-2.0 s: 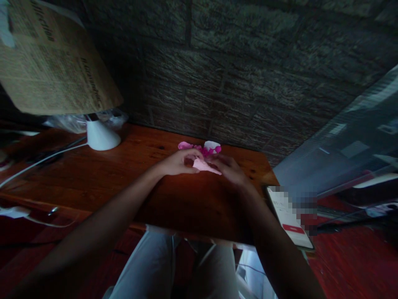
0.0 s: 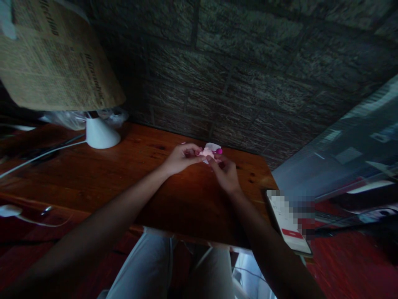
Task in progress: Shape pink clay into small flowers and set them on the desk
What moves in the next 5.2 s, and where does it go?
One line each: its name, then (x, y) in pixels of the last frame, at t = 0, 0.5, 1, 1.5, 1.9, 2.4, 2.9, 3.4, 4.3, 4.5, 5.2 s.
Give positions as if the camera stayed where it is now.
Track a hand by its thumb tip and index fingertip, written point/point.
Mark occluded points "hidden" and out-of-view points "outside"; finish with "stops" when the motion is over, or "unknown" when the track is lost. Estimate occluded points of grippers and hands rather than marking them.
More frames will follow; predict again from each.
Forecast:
pale pink clay rose with stem: (207, 154) (207, 154) (208, 154) (211, 154) (208, 156) (208, 157) (207, 158) (212, 155) (201, 168) (199, 174) (200, 175)
pale pink clay piece: hidden hidden hidden hidden hidden hidden hidden hidden (217, 153) (216, 153) (205, 157)
left hand: (206, 158)/(202, 155) (205, 157)/(201, 157) (204, 155)/(203, 156) (204, 155)/(202, 149) (204, 155)/(202, 151) (203, 157)/(201, 148) (203, 160)/(203, 148) (205, 164)/(205, 156) (198, 173)/(203, 167) (194, 178)/(206, 169) (205, 162)/(210, 153)
right hand: (208, 156)/(207, 158) (207, 159)/(207, 157) (207, 158)/(206, 158) (206, 160)/(208, 153) (204, 162)/(209, 152) (204, 163)/(204, 157) (202, 164)/(204, 158) (205, 162)/(206, 153) (217, 154)/(214, 148) (214, 157)/(212, 152) (207, 162)/(205, 153)

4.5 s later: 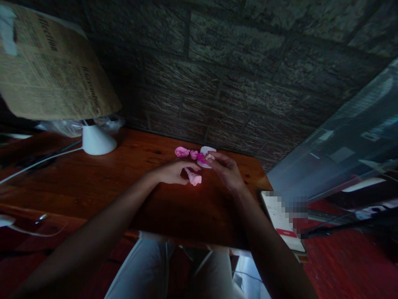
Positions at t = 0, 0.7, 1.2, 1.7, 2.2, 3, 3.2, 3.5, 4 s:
pale pink clay piece: (210, 157) (199, 160) (200, 162) (200, 164) (216, 154) (206, 160) (204, 163) stops
small pale pink clay lump: hidden hidden hidden hidden (171, 137) (177, 175) (176, 175) hidden hidden
left hand: (189, 182)/(201, 173) (199, 166)/(204, 156) (199, 168)/(201, 162) (200, 167)/(199, 165) (177, 139)/(175, 139) (178, 177)/(184, 174) (181, 173)/(185, 170) (196, 172)/(201, 156) (203, 173)/(208, 163)
right hand: (207, 160)/(206, 155) (201, 166)/(199, 157) (200, 167)/(200, 162) (199, 164)/(201, 164) (214, 155)/(215, 154) (208, 162)/(207, 155) (206, 164)/(203, 158) (202, 163)/(200, 161) (200, 164)/(199, 159)

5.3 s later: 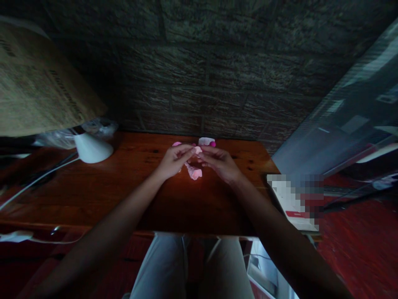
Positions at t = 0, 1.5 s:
right hand: (199, 155)/(195, 147) (197, 156)/(195, 157)

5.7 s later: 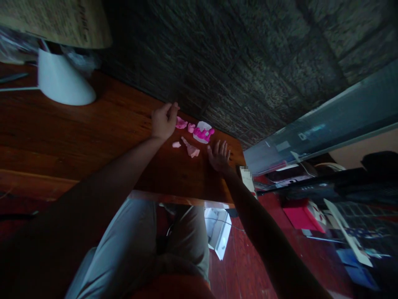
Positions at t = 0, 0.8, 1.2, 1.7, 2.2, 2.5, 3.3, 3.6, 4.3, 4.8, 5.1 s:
pale pink clay piece: hidden (221, 159) (219, 160) (217, 167) (223, 170) (223, 170) (225, 171) (226, 168) hidden hidden hidden
left hand: (176, 102)/(179, 110) (176, 102)/(180, 110) (177, 103)/(180, 110) (177, 102)/(180, 110) (177, 103)/(181, 111) (178, 103)/(181, 111) (179, 105)/(181, 113) (178, 106)/(181, 112) (178, 107)/(180, 114) (173, 101)/(175, 108) (170, 98)/(173, 105)
right hand: (205, 154)/(210, 142) (231, 147)/(230, 141) (225, 163)/(222, 163) (227, 174)/(224, 174) (234, 169)/(229, 170) (218, 170)/(216, 169) (224, 171)/(222, 172) (223, 168)/(221, 168) (230, 181)/(222, 180) (231, 183)/(224, 181) (233, 184)/(227, 183)

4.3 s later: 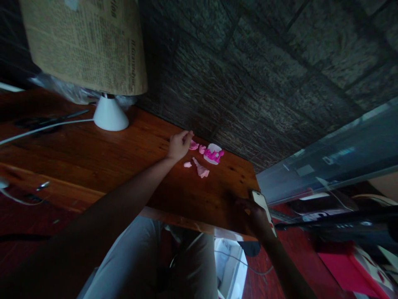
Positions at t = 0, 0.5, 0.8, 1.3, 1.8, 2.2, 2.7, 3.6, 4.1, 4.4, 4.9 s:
pale pink clay piece: hidden hidden hidden (240, 177) (238, 167) (236, 159) (236, 161) (230, 161) (228, 163) stops
left hand: (192, 133)/(194, 138) (189, 128)/(190, 133) (187, 125)/(188, 131) (188, 126)/(189, 132) (190, 128)/(191, 133) (191, 131)/(192, 135) (200, 145)/(202, 140) (202, 150)/(207, 145) stops
right hand: (242, 208)/(233, 205) (243, 209)/(235, 207) (245, 211)/(239, 209) (237, 183)/(232, 182) unknown

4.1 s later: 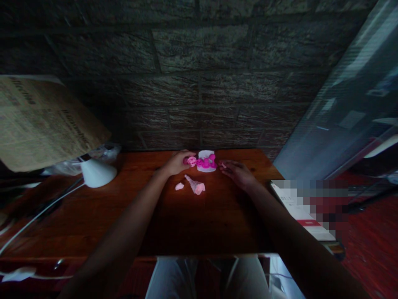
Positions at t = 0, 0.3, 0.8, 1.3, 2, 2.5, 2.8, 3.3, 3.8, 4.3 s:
pale pink clay piece: (223, 165) (222, 165) (221, 166) (224, 165) (218, 157) (217, 158) (218, 157) hidden hidden hidden
left hand: (190, 164)/(196, 156) (191, 163)/(196, 156) (191, 163)/(196, 156) (190, 164)/(195, 156) (191, 164)/(196, 156) (192, 164)/(196, 156) (192, 164)/(197, 155) (185, 154)/(186, 145) (178, 169)/(172, 152) (181, 169)/(179, 157)
right hand: (221, 163)/(221, 162) (221, 163)/(222, 162) (221, 165)/(222, 162) (223, 162)/(221, 162) (214, 154)/(217, 158) (213, 154)/(216, 159) (213, 154)/(216, 158) (226, 147)/(229, 152) (222, 157)/(225, 158) (219, 160)/(221, 160)

